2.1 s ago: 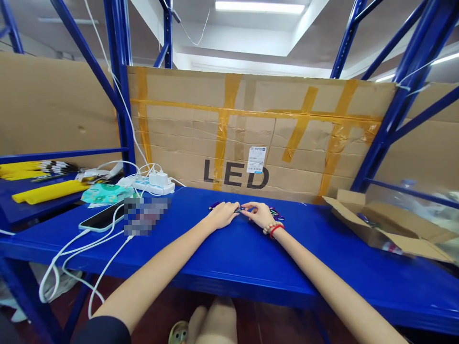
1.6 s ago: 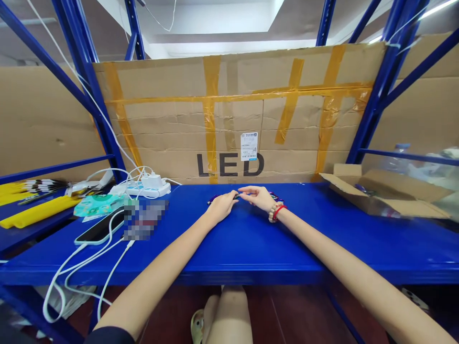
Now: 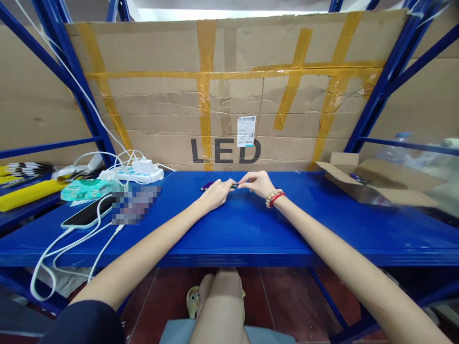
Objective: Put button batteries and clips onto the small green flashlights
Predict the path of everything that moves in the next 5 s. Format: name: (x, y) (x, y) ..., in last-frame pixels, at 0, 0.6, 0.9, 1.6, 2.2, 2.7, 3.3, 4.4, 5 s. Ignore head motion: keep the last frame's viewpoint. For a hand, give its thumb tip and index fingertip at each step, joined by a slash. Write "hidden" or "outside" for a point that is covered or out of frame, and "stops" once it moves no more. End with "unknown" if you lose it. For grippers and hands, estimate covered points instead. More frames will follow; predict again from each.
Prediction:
small green flashlight: (234, 185) (232, 185) (233, 186) (234, 184) (241, 194) (240, 192) (236, 190) stops
purple end cap with clip: hidden hidden hidden hidden hidden hidden hidden (267, 182) (247, 183)
left hand: (233, 188)/(235, 187) (233, 187)/(234, 186) (232, 187)/(237, 181) (235, 185)/(241, 186) (242, 194)/(247, 198) (241, 192)/(247, 192) (242, 187)/(243, 189) (241, 185)/(245, 187) (242, 187)/(246, 192)
right hand: (236, 185)/(239, 184) (235, 185)/(237, 188) (235, 185)/(238, 187) (237, 183)/(239, 183) (243, 188)/(248, 192) (240, 191)/(245, 196) (264, 180)/(269, 182) (267, 186)/(269, 184) (245, 186)/(246, 186)

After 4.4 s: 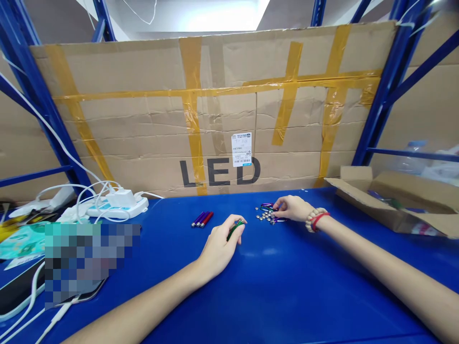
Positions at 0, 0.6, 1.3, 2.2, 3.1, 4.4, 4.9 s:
small green flashlight: (234, 228) (237, 228) (240, 227) (243, 236) (246, 237) (239, 234) (247, 241)
purple end cap with clip: (273, 208) (250, 220) (247, 221) (250, 234) (254, 236) (248, 230) (253, 240)
left hand: (243, 225)/(247, 225) (244, 227)/(250, 233) (242, 226)/(247, 235) (244, 236)/(252, 234) (248, 237)/(257, 240) (245, 234)/(249, 232) (249, 242)/(255, 246)
right hand: (273, 214)/(275, 211) (247, 226)/(249, 222) (248, 221)/(245, 221) (246, 240)/(252, 240) (255, 238)/(255, 237) (251, 238)/(251, 230) (254, 242)/(258, 240)

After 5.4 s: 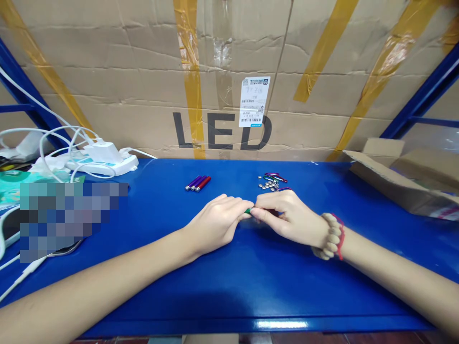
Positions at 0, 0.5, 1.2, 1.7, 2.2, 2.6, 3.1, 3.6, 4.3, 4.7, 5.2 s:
purple end cap with clip: hidden hidden (256, 214) (251, 215) (250, 209) (249, 205) hidden hidden (256, 205) (255, 209) (251, 212)
right hand: (250, 210)/(265, 226) (248, 201)/(264, 218) (257, 215)/(263, 213) (253, 215)/(258, 215) (258, 207)/(262, 212) (256, 206)/(259, 213) (248, 204)/(263, 227) (247, 199)/(256, 222) (259, 210)/(266, 205) (261, 206)/(265, 207) (254, 212)/(258, 211)

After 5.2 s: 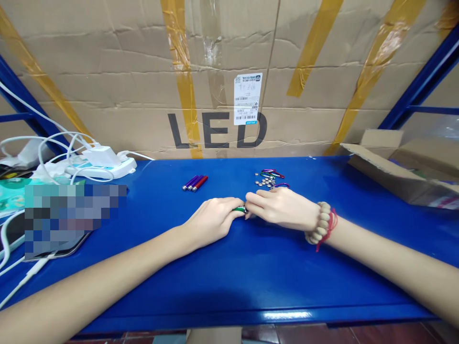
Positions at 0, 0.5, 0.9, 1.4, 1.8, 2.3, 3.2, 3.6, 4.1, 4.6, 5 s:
small green flashlight: (240, 209) (239, 209) (239, 206) (238, 203) (237, 202) (238, 202) (236, 211) (238, 204) (238, 200) (238, 202) (239, 207)
purple end cap with clip: (246, 209) hidden hidden hidden hidden (247, 201) (245, 210) (245, 205) (245, 199) (246, 201) (245, 205)
left hand: (241, 210)/(243, 217) (240, 210)/(244, 215) (241, 209)/(245, 213) (241, 207)/(245, 208) (240, 203)/(247, 204) (241, 204)/(247, 205) (242, 213)/(244, 215) (242, 207)/(249, 211) (240, 202)/(246, 205) (240, 203)/(243, 208) (241, 208)/(245, 211)
right hand: (249, 209)/(254, 208) (245, 209)/(253, 214) (243, 206)/(249, 217) (243, 201)/(251, 214) (240, 196)/(252, 217) (248, 204)/(258, 198) (241, 211)/(250, 220) (242, 205)/(252, 215) (248, 202)/(250, 200) (247, 203)/(247, 199) (242, 204)/(248, 205)

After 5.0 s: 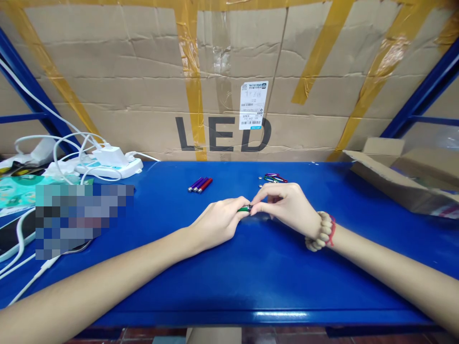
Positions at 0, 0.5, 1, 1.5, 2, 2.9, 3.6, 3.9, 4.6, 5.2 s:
left hand: (247, 211)/(250, 213) (245, 210)/(249, 213) (247, 215)/(244, 215) (247, 211)/(248, 212) (244, 205)/(248, 214) (243, 210)/(252, 215) (244, 210)/(248, 217) (242, 216)/(244, 223) (245, 210)/(253, 214) (247, 209)/(252, 215)
right hand: (248, 207)/(253, 208) (245, 206)/(250, 209) (248, 211)/(252, 215) (247, 203)/(255, 218) (252, 200)/(256, 211) (242, 199)/(257, 221) (252, 209)/(259, 214) (254, 215)/(258, 222) (251, 203)/(261, 219) (268, 196)/(257, 203)

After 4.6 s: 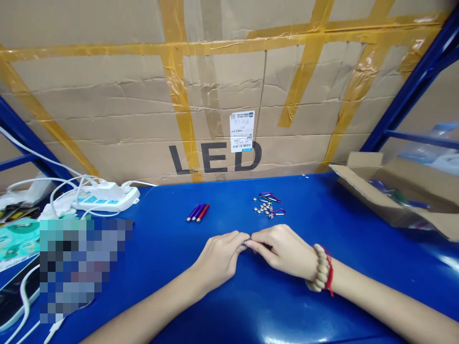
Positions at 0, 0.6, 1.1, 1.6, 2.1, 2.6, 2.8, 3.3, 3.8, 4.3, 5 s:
small green flashlight: (245, 243) (244, 241) (243, 246) (242, 245) (241, 238) (240, 245) (241, 244) (237, 237) (239, 243) (240, 245) (239, 250)
purple end cap with clip: (249, 244) (249, 241) (249, 246) (247, 243) (246, 237) (248, 243) (247, 242) (245, 235) (248, 242) (248, 245) (249, 250)
left hand: (243, 245)/(250, 247) (245, 244)/(250, 248) (244, 249)/(251, 253) (242, 246)/(249, 249) (243, 241)/(250, 241) (243, 247)/(248, 241) (242, 245)/(249, 241) (240, 239)/(245, 240) (243, 245)/(247, 246) (242, 247)/(244, 249) (243, 253)/(246, 255)
right hand: (247, 240)/(258, 253) (262, 236)/(253, 240) (257, 241)/(251, 247) (243, 242)/(249, 244) (243, 238)/(248, 240) (244, 245)/(249, 246) (243, 248)/(250, 250) (245, 240)/(247, 232) (250, 242)/(250, 241) (253, 245)/(250, 244) (250, 253)/(251, 252)

